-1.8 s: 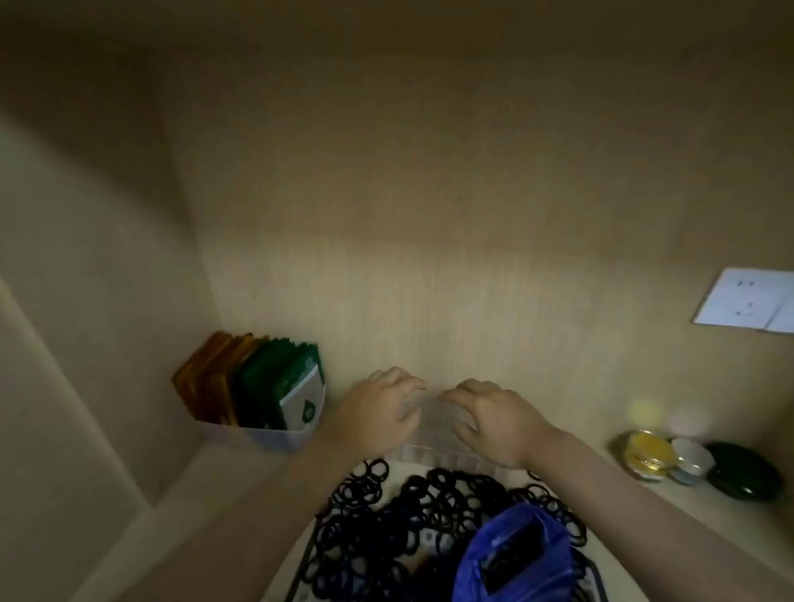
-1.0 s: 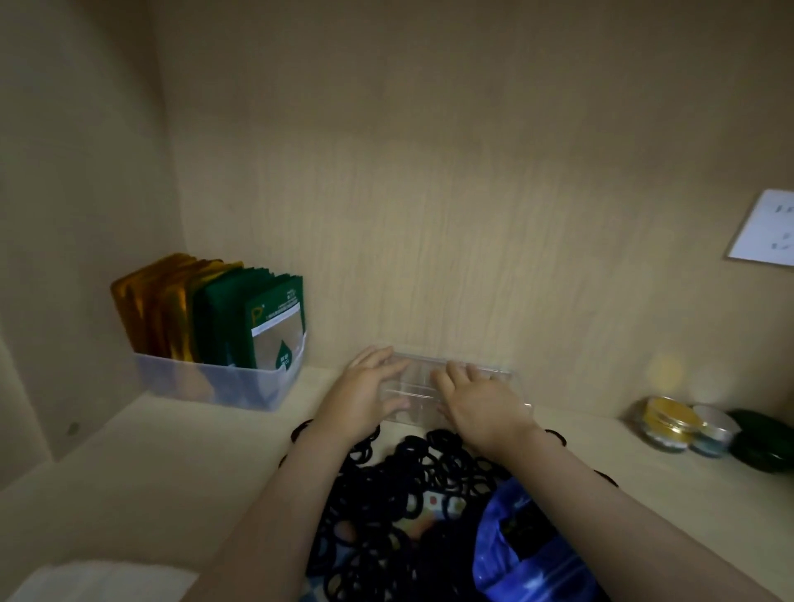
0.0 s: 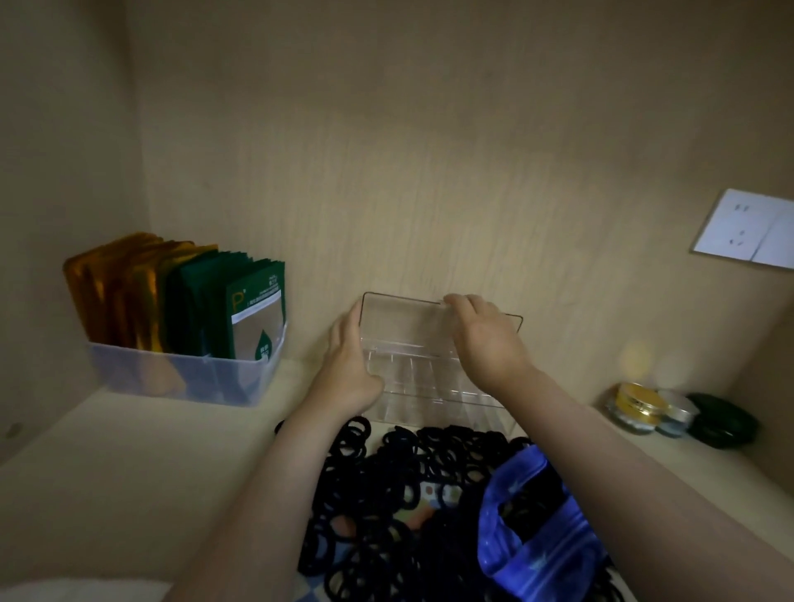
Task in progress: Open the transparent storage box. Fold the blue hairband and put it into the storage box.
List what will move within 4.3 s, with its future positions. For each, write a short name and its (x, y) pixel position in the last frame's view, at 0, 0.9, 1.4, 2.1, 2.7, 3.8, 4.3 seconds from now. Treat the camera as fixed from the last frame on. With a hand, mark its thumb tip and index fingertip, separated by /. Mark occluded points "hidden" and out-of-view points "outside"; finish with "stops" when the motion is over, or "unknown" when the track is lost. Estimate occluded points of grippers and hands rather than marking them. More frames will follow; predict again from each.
transparent storage box with hinged lid: (428, 369) (481, 386) stops
blue patterned hairband: (540, 534) (540, 534) (523, 543) (473, 447) (474, 381) (426, 366) (469, 385)
left hand: (379, 377)/(359, 300) (431, 357)/(440, 340) (506, 506)/(483, 484) (474, 331)/(485, 338) (502, 332)/(505, 341) (410, 288)/(396, 305) (492, 290)/(470, 352)
right hand: (468, 335)/(449, 297) (460, 397)/(452, 398) (509, 475)/(490, 461) (507, 360)/(512, 352) (518, 323)/(544, 331) (459, 406)/(452, 405) (497, 333)/(472, 329)

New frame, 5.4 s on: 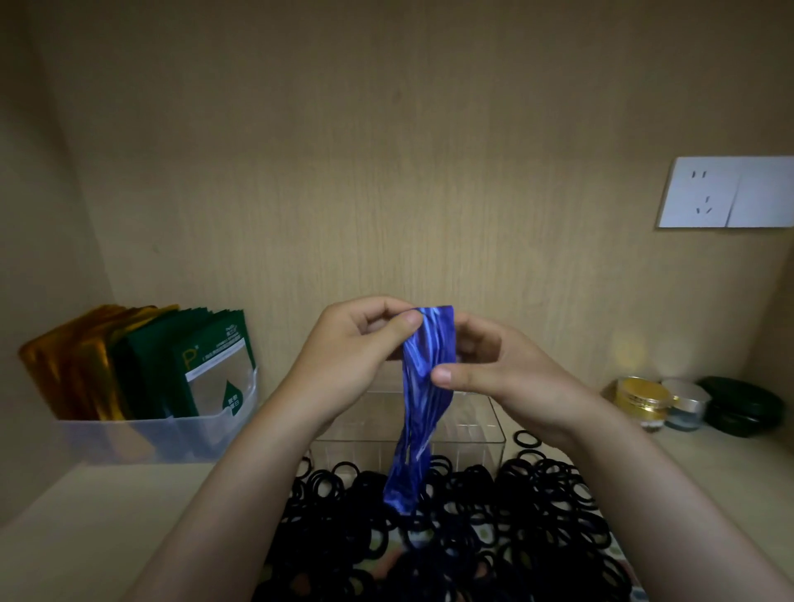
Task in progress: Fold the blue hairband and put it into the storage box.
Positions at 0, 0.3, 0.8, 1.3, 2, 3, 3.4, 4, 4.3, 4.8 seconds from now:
blue patterned hairband: (422, 400) (414, 413) (439, 425) (419, 413) (429, 410) (392, 403) (357, 398) (312, 384) (329, 384) (322, 420)
left hand: (413, 318)/(427, 324) (373, 304)/(389, 306) (424, 408)/(425, 369) (411, 365)/(422, 387) (419, 375)/(425, 375) (382, 395)/(385, 362) (343, 405)/(355, 388) (307, 399)/(300, 374) (298, 402)/(300, 386) (308, 420)/(317, 397)
right hand: (428, 381)/(418, 331) (411, 425)/(396, 412) (423, 389)/(436, 375) (420, 384)/(423, 387) (427, 384)/(423, 388) (397, 398)/(397, 370) (371, 398)/(363, 389) (308, 387)/(311, 389) (331, 384)/(332, 383) (321, 405)/(330, 413)

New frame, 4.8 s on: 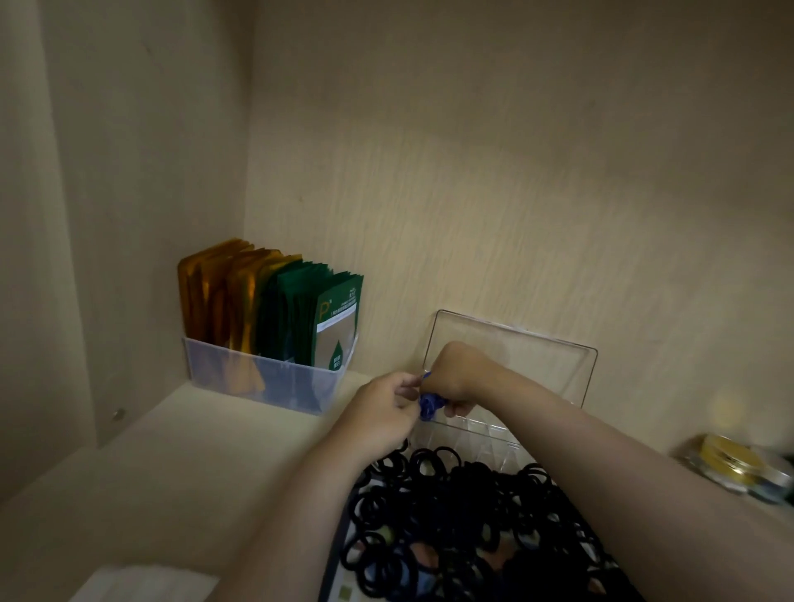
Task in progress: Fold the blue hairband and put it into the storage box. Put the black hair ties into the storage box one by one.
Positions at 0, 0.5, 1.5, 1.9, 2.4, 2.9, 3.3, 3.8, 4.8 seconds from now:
blue patterned hairband: (429, 401) (425, 418) stops
bunch of black hair ties: hidden hidden (469, 471) (477, 466) (479, 438) (452, 444) (436, 437) (441, 442) (469, 441)
left hand: (419, 398)/(429, 378) (415, 402)/(430, 389) (455, 462)/(458, 466) (476, 462)/(479, 461) (469, 424)/(470, 426) (449, 442)/(460, 443) (435, 427)/(445, 421) (441, 433)/(450, 422) (463, 433)/(468, 419)
right hand: (427, 387)/(441, 396) (426, 388)/(433, 407) (480, 463)/(468, 454) (479, 470)/(462, 458) (480, 430)/(476, 415) (463, 453)/(461, 423) (484, 501)/(454, 484) (480, 480)/(476, 468) (474, 441)/(465, 438)

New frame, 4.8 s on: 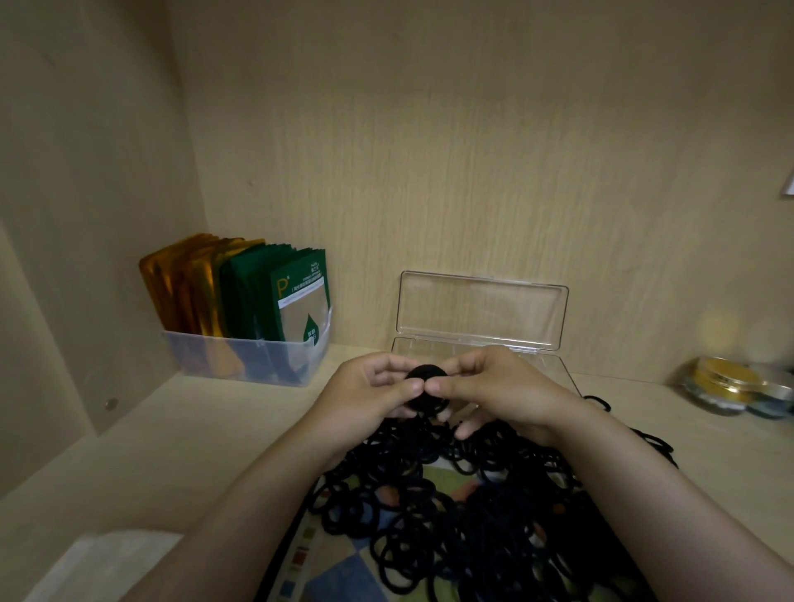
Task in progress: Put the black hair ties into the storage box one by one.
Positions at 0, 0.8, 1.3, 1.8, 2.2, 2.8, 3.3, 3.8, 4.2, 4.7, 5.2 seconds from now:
bunch of black hair ties: (426, 389) (418, 358) (416, 362) (417, 377) stops
bunch of black hair ties: hidden hidden hidden hidden hidden hidden (431, 440) (410, 379) (410, 391) (380, 391) (395, 395)
left hand: (419, 382)/(425, 369) (398, 376)/(400, 342) (405, 381)/(406, 347) (405, 383)/(411, 351) (395, 378)/(403, 362) (388, 356)/(389, 362) (384, 381)/(385, 386) (389, 377)/(393, 384) (411, 392)/(411, 395) (382, 388)/(391, 392) (392, 396)/(393, 381)
right hand: (426, 387)/(422, 387) (411, 353)/(433, 363) (410, 359)/(417, 363) (428, 352)/(417, 350) (415, 366)/(406, 367) (405, 359)/(393, 356) (425, 467)/(428, 444) (410, 389)/(406, 392) (402, 404)/(409, 401) (426, 424)/(415, 420) (406, 390)/(401, 382)

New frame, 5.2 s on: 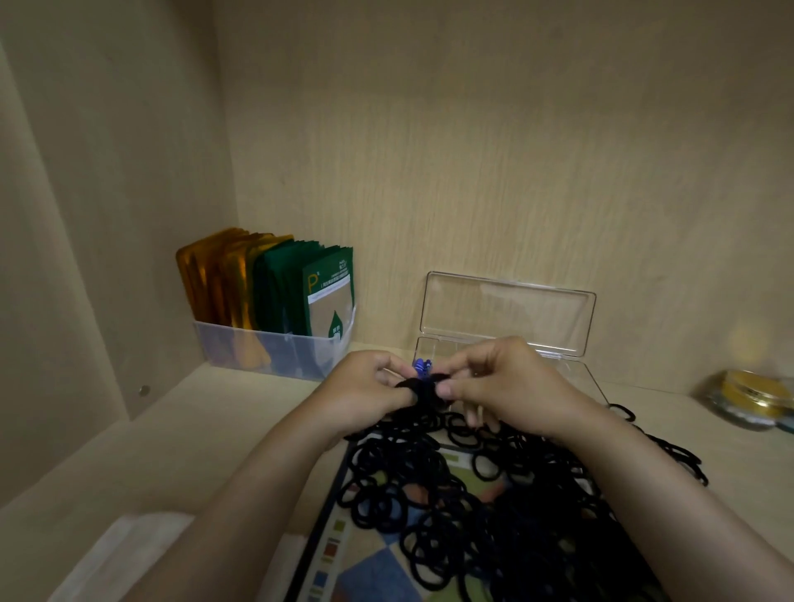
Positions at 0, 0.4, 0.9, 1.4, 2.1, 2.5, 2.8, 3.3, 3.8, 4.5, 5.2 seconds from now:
bunch of black hair ties: (424, 393) (429, 405) (397, 385) (399, 384) (434, 395) (418, 387) (436, 390) (439, 381) (448, 368) (440, 359) (439, 370)
left hand: (420, 395)/(421, 380) (436, 387)/(450, 385) (396, 376)/(403, 360) (404, 374)/(412, 362) (435, 392)/(445, 382) (417, 380)/(428, 373) (433, 370)/(453, 374) (436, 382)/(443, 356) (436, 361)/(442, 333) (424, 376)/(422, 336) (425, 376)/(423, 340)
right hand: (436, 389)/(432, 381) (429, 397)/(438, 394) (433, 429)/(421, 423) (424, 436)/(433, 447) (436, 395)/(455, 414) (452, 370)/(438, 372) (438, 377)/(421, 361) (441, 368)/(434, 362) (444, 363)/(445, 373) (443, 353)/(459, 353) (447, 362)/(435, 364)

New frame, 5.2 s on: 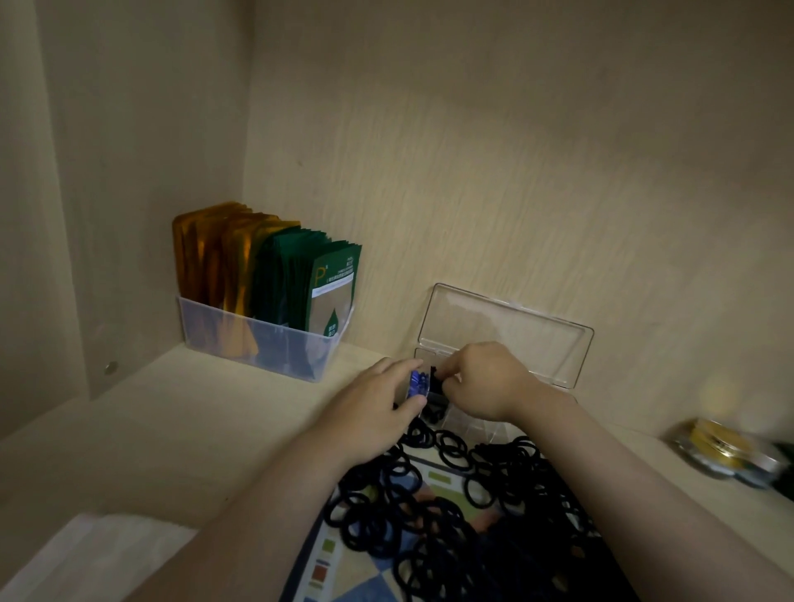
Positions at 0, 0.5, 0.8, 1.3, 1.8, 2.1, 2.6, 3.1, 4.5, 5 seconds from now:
bunch of black hair ties: (438, 385) (438, 383) (457, 380) stops
bunch of black hair ties: hidden hidden hidden (416, 435) (430, 440) (413, 401) (415, 405) (375, 396) (421, 397) (424, 399)
left hand: (425, 390)/(426, 352) (408, 378)/(418, 348) (386, 382)/(399, 374) (387, 415)/(396, 411) (392, 419)/(395, 423) (407, 390)/(416, 384) (421, 398)/(436, 390) (387, 382)/(392, 361) (422, 389)/(425, 378) (364, 393)/(365, 381)
right hand: (447, 378)/(431, 378) (450, 382)/(432, 387) (464, 368)/(442, 371) (423, 439)/(419, 437) (431, 448)/(456, 455) (424, 392)/(423, 412) (421, 395)/(422, 410) (395, 468)/(377, 442) (426, 395)/(416, 399) (424, 400)/(424, 409)

